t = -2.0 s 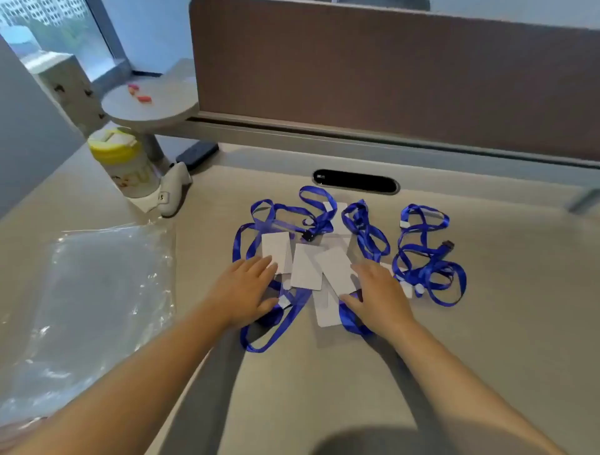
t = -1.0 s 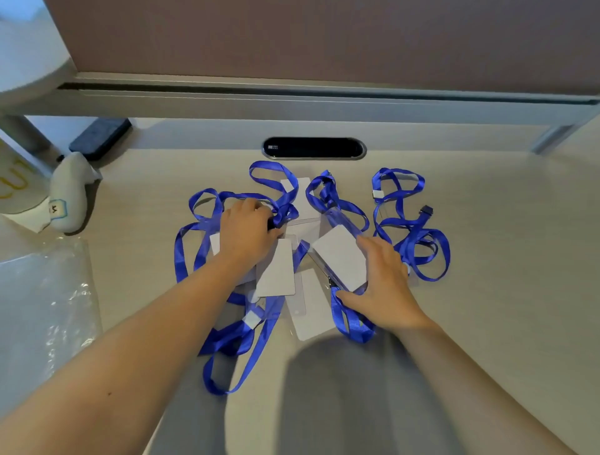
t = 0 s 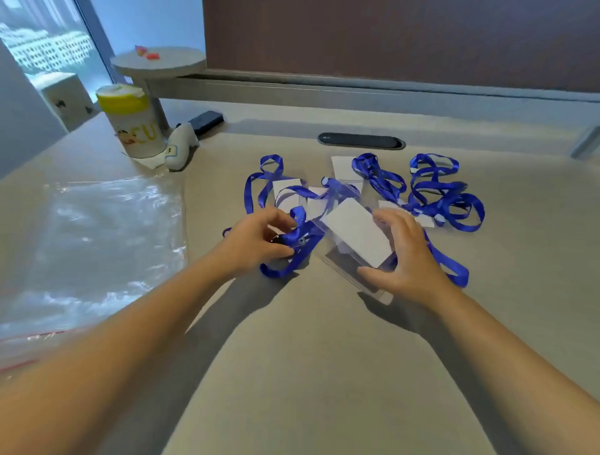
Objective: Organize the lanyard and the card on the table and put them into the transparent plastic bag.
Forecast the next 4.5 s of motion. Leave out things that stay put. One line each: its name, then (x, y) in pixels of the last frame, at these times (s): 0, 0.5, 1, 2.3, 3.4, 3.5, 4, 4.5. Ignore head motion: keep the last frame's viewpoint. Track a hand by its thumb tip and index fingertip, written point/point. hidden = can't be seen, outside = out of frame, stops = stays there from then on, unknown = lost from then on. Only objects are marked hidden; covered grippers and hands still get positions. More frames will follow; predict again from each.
white card in clear sleeve: (357, 231) (357, 325) (370, 286) (383, 289) (383, 289) (383, 289) (383, 289) (344, 276)
blue lanyard: (298, 230) (233, 381) (290, 315) (208, 426) stops
transparent zip bag: (98, 253) (98, 253) (98, 253) (122, 232) (182, 220) (188, 218) (205, 219) (222, 215)
left hand: (294, 249)/(297, 230) (227, 346)/(241, 340) (278, 290)/(280, 270) (25, 335)/(43, 313) (161, 295)/(135, 236) (170, 294)/(143, 235) (191, 293)/(170, 229) (219, 293)/(199, 228)
right hand: (353, 266)/(368, 206) (337, 406)/(363, 311) (353, 333)/(379, 277) (152, 295)/(151, 284) (263, 306)/(273, 259) (264, 314)/(272, 264) (286, 296)/(292, 267) (321, 316)/(351, 274)

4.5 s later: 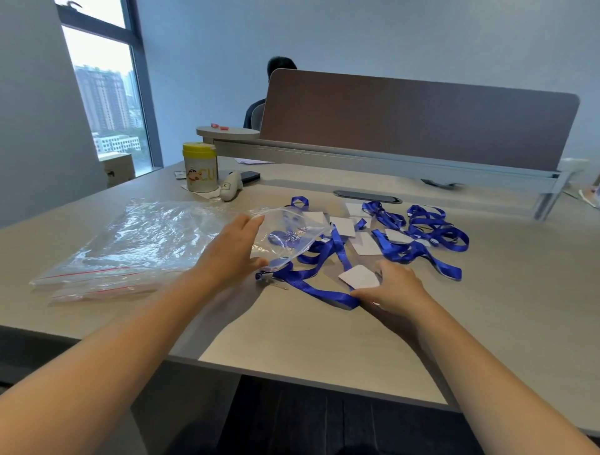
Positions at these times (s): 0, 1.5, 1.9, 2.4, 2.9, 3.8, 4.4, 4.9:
white card in clear sleeve: (361, 278) (300, 252) (278, 253) (273, 252) (271, 258) (268, 258) (265, 253) (261, 253)
blue lanyard: (307, 283) (307, 283) (307, 283) (289, 277) (299, 249) (268, 266) (266, 262) (263, 252)
left hand: (271, 257)/(264, 208) (270, 262)/(278, 223) (261, 258)/(267, 214) (255, 248)/(251, 204) (261, 257)/(260, 211) (267, 261)/(265, 214) (261, 261)/(260, 215) (259, 257)/(259, 213)
right hand: (347, 289)/(369, 265) (296, 265)/(315, 230) (286, 265)/(304, 231) (304, 288)/(305, 279) (309, 229)/(311, 230) (281, 294)/(278, 250) (284, 278)/(287, 278) (286, 239)/(281, 235)

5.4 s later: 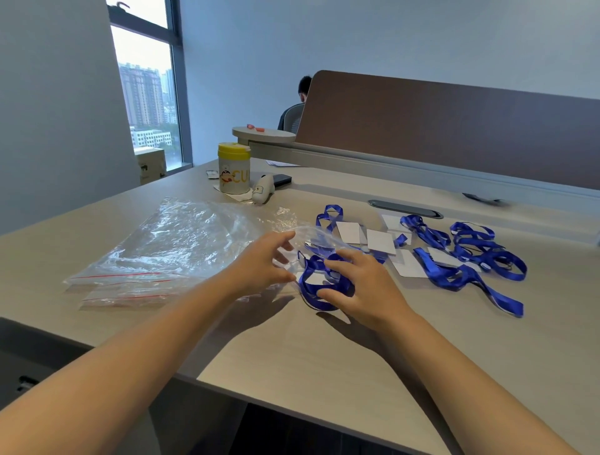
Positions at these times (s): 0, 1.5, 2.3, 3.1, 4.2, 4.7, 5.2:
white card in clear sleeve: (315, 278) (326, 275) (310, 218) (307, 209) (322, 234) (316, 224) (466, 267)
blue lanyard: (322, 281) (321, 259) (327, 207) (311, 203) (322, 233) (343, 246) (519, 299)
transparent zip bag: (286, 246) (291, 245) (294, 206) (295, 194) (330, 185) (323, 176) (460, 184)
left hand: (298, 275)/(298, 226) (297, 256)/(305, 232) (287, 167)/(291, 171) (286, 156)/(290, 160) (286, 164)/(289, 169) (267, 122)/(265, 129) (365, 93)/(371, 105)
right hand: (316, 286)/(321, 250) (336, 269)/(340, 252) (358, 204)/(351, 193) (327, 194)/(336, 196) (388, 126)/(389, 137) (382, 136)/(378, 146) (560, 101)/(552, 125)

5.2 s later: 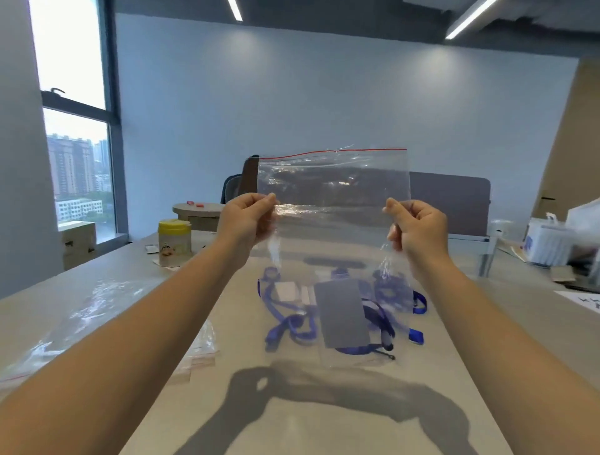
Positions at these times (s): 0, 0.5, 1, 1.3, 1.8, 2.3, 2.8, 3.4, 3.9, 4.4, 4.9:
white card in clear sleeve: (341, 313) (567, 388) (577, 400) (565, 406) (560, 387) stops
blue lanyard: (371, 330) outside outside outside (582, 417) stops
transparent zip bag: (336, 255) (553, 317) (565, 365) (552, 385) (533, 362) stops
white card in clear sleeve: (308, 295) (308, 295) (308, 295) (308, 295) (308, 295) (308, 295) (308, 295) (315, 293) (326, 288) (318, 315) (308, 374)
blue lanyard: (409, 333) (409, 333) (409, 333) (409, 333) (409, 333) (409, 333) (409, 333) (390, 315) (383, 296) (371, 311) (345, 357)
left hand: (273, 194)/(276, 203) (457, 223)/(458, 233) (500, 286)/(497, 290) (496, 311)/(493, 315) (480, 326)/(473, 310) (348, 318)/(343, 301) (321, 302)/(306, 290) (323, 307)/(303, 286) (320, 304)/(316, 275) (308, 333)/(308, 296) (296, 387)/(302, 342)
right hand: (389, 197)/(386, 212) outside outside (589, 347)/outside (551, 340)/(557, 329) (398, 320)/(398, 313) (335, 322)/(347, 320) (362, 316)/(372, 302) (380, 289)/(378, 290) (370, 285)/(362, 289) (344, 352)/(342, 315)

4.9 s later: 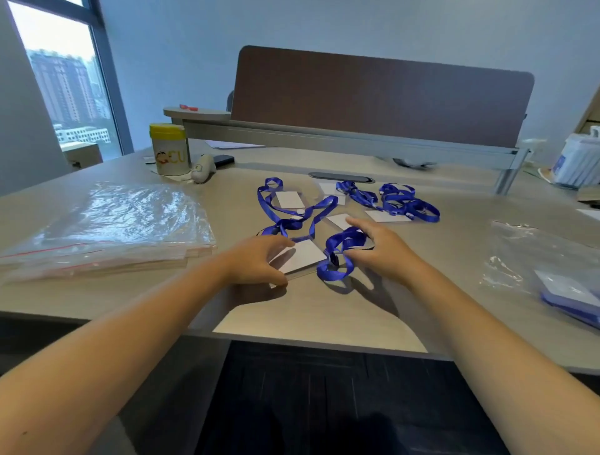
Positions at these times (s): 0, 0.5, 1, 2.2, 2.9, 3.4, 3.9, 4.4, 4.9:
white card in clear sleeve: (298, 256) (279, 242) (223, 237) (223, 237) (223, 237) (223, 237) (223, 237) (231, 228) (253, 198)
blue lanyard: (342, 253) (331, 248) (318, 242) stops
transparent zip bag: (122, 225) (122, 225) (122, 225) (173, 221) (182, 222) (198, 221) (199, 227) (201, 222) (211, 221)
left hand: (291, 277)/(299, 239) (277, 256)/(279, 235) (195, 232)/(196, 215) (137, 235)/(139, 235) (165, 222)/(176, 220) (187, 236)/(181, 191) (202, 244)/(198, 201) (202, 243)/(198, 200) (219, 236)/(215, 191)
right hand: (340, 246)/(341, 213) (321, 238)/(308, 228) (243, 251)/(243, 228) (212, 217)/(214, 217) (223, 204)/(233, 206) (241, 260)/(249, 225) (242, 275)/(258, 246) (260, 244)/(256, 227) (296, 210)/(286, 202)

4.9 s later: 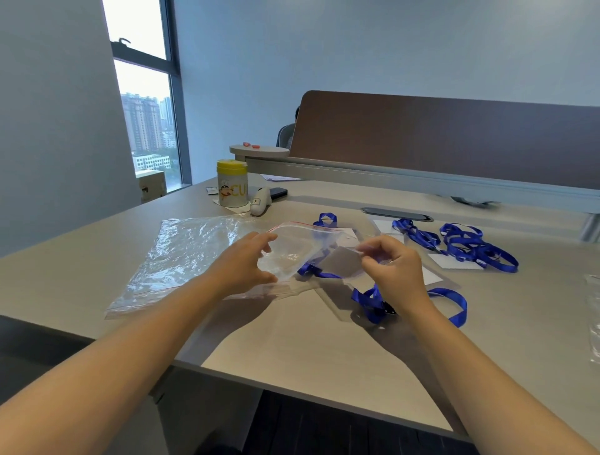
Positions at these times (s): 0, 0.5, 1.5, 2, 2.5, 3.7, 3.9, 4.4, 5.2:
white card in clear sleeve: (345, 257) (337, 241) (320, 270) (333, 284) (326, 276) (316, 272) (319, 270) (319, 270) (324, 273)
blue lanyard: (403, 305) (403, 305) (403, 305) (419, 319) (387, 274) (344, 277) (348, 277) (348, 277) (358, 292)
transparent zip bag: (262, 251) (268, 250) (300, 263) (306, 264) (297, 258) (302, 255) stops
left hand: (281, 276)/(279, 229) (288, 272)/(287, 223) (312, 293)/(315, 241) (325, 289)/(320, 247) (314, 281)/(318, 241) (316, 286)/(317, 232) (316, 287)/(316, 233) (315, 286)/(315, 235) (315, 289)/(315, 238)
right hand: (363, 255)/(352, 247) (362, 240)/(361, 243) (364, 295)/(381, 256) (376, 306)/(375, 301) (368, 270)/(363, 258) (348, 314)/(357, 276) (354, 312)/(361, 285) (368, 302)/(380, 297) (376, 314)/(380, 314)

